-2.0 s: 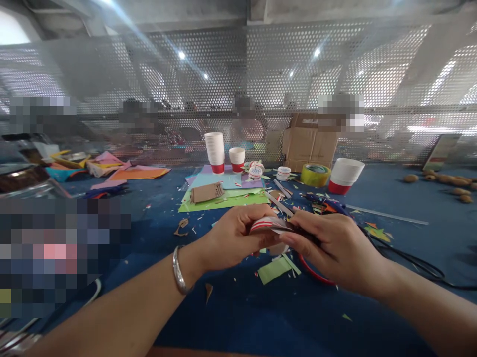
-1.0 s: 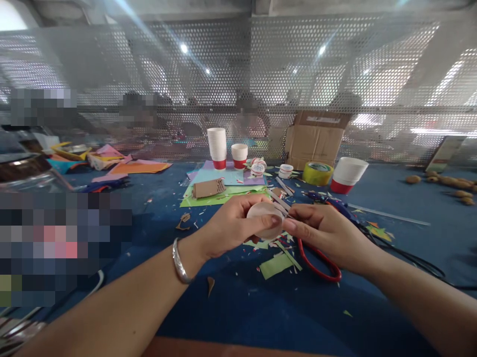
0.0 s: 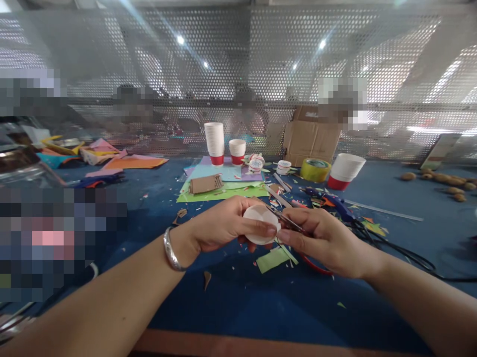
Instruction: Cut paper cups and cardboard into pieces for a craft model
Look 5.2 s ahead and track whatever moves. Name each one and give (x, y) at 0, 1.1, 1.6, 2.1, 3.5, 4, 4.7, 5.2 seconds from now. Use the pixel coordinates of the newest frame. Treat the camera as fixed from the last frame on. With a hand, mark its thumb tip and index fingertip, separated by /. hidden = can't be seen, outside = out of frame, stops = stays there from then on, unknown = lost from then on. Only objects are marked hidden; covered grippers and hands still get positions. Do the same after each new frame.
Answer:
white paper cup base with red stripes: (262, 224) (268, 221) (245, 193) (261, 207) (266, 218) (266, 222) (262, 214) (257, 205)
yellow-handled scissors: (294, 225) (305, 213) (304, 209) (293, 208) (292, 212) (293, 213) (288, 209) (288, 207)
left hand: (286, 232)/(276, 233) (291, 221)/(287, 227) (262, 187)/(260, 191) (277, 199)/(269, 199) (286, 214)/(276, 210) (286, 215)/(280, 215) (279, 203)/(276, 206) (270, 193)/(267, 196)
right hand: (274, 236)/(276, 246) (283, 228)/(291, 240) (285, 206)/(304, 222) (278, 208)/(287, 219) (278, 214)/(297, 230) (279, 213)/(299, 233) (281, 211)/(291, 229) (283, 209)/(295, 227)

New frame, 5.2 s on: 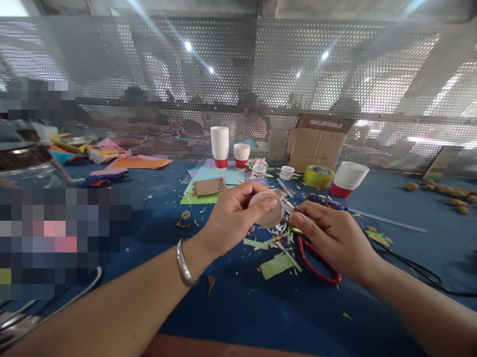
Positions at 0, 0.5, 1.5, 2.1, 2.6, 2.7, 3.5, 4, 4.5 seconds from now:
left hand: (279, 198)/(275, 201) (274, 197)/(270, 198) (279, 202)/(276, 205) (279, 206)/(276, 200) (276, 209)/(277, 202) (276, 209)/(276, 203) (280, 205)/(270, 203) (281, 206)/(270, 201) (282, 201)/(273, 196)
right hand: (291, 214)/(302, 233) (288, 214)/(303, 236) (291, 217)/(314, 240) (289, 216)/(309, 238) (289, 215)/(308, 238) (289, 216)/(309, 238) (286, 218)/(302, 234) (286, 216)/(303, 231) (289, 215)/(309, 229)

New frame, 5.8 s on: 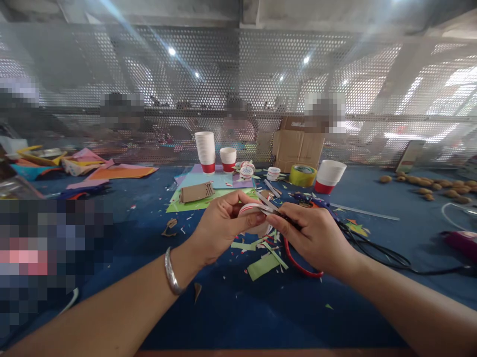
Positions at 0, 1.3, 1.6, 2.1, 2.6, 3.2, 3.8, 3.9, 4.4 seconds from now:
white paper cup base with red stripes: (255, 218) (255, 227) (255, 230) (243, 213) (242, 216) (245, 221) (243, 222) (241, 224) (246, 214)
yellow-handled scissors: (284, 216) (281, 216) (279, 217) (273, 213) (272, 215) (280, 227) (280, 230) (279, 230) (285, 229)
left hand: (268, 218)/(259, 211) (273, 227)/(266, 211) (278, 230)/(265, 217) (253, 220)/(249, 217) (251, 221)/(245, 221) (260, 223)/(253, 221) (261, 217)/(253, 225) (261, 219)/(253, 228) (262, 207)/(260, 211)
right hand: (269, 219)/(290, 234) (264, 223)/(273, 232) (264, 225)/(271, 233) (266, 218)/(270, 222) (264, 222)/(272, 233) (267, 223)/(287, 237) (267, 227)/(290, 240) (267, 230)/(290, 242) (271, 217)/(284, 230)

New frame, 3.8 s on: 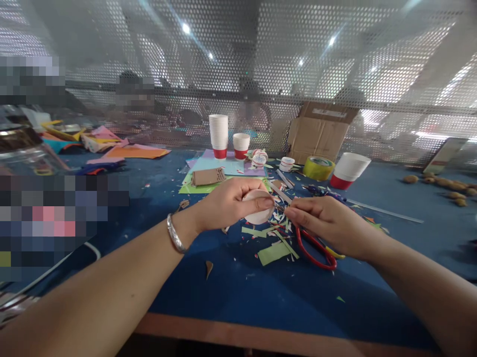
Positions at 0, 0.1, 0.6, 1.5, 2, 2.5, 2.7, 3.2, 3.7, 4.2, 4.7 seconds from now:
white paper cup base with red stripes: (258, 206) (256, 208) (262, 198) (270, 210) (268, 202) (273, 203) (274, 204) (276, 208) (275, 209) (273, 210) (272, 206)
yellow-handled scissors: (297, 218) (296, 218) (303, 217) (301, 205) (297, 200) (300, 204) (300, 205) (301, 203) stops
left hand: (278, 203)/(268, 210) (279, 204)/(269, 213) (281, 192)/(277, 197) (287, 205)/(280, 203) (279, 194)/(267, 195) (284, 199)/(270, 198) (284, 200)/(272, 200) (287, 200)/(275, 203) (289, 204)/(285, 194) (289, 202)/(286, 193) (286, 200)/(284, 190)
right hand: (283, 213)/(305, 229) (283, 217)/(306, 231) (290, 203)/(301, 218) (284, 203)/(289, 213) (286, 204)/(288, 204) (287, 207)/(290, 211) (287, 208)/(295, 216) (290, 206)/(296, 217) (288, 204)/(287, 211) (283, 209)/(286, 214) (288, 204)/(281, 205)

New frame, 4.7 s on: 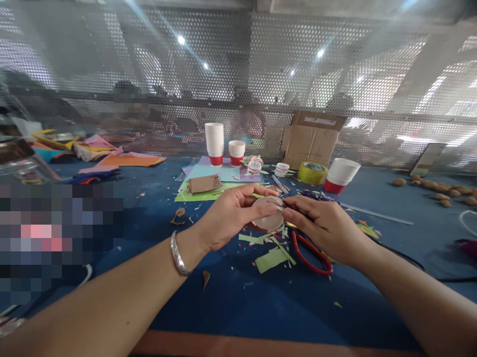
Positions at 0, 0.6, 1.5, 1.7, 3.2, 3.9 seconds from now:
white paper cup base with red stripes: (268, 213) (268, 210) (266, 218) (265, 219) (260, 224) (260, 219)
left hand: (281, 207)/(279, 197) (280, 205)/(278, 194) (279, 211)/(277, 204) (280, 209)/(276, 205) (276, 213)/(268, 212) (276, 210)/(273, 207)
right hand: (283, 211)/(277, 212) (285, 210)/(277, 201) (285, 216)/(277, 205) (284, 215)/(276, 207) (284, 217)/(274, 222) (284, 215)/(280, 220)

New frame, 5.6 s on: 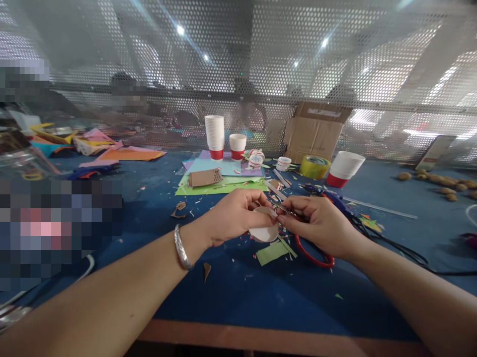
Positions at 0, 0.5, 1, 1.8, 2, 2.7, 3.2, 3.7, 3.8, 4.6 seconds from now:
white paper cup base with red stripes: (264, 225) (263, 230) (266, 238) (261, 216) (260, 212) (264, 208) (264, 208) (264, 207) (265, 208) (266, 211)
yellow-handled scissors: (292, 214) (290, 220) (285, 225) (296, 205) (294, 205) (291, 205) (292, 204) (292, 203) (292, 204) (294, 209)
left hand: (285, 221)/(273, 217) (290, 228)/(278, 222) (273, 233)/(274, 229) (272, 203)/(271, 205) (270, 199)/(268, 201) (270, 191)/(265, 196) (272, 191)/(266, 196) (274, 196)/(265, 196) (274, 196)/(265, 196) (275, 197)/(267, 186)
right hand: (278, 219)/(278, 225) (283, 229)/(280, 233) (286, 235)/(286, 237) (280, 205)/(284, 208) (279, 201)/(284, 210) (279, 205)/(287, 220) (281, 204)/(288, 219) (282, 205)/(289, 220) (281, 205)/(289, 220) (282, 205)/(296, 222)

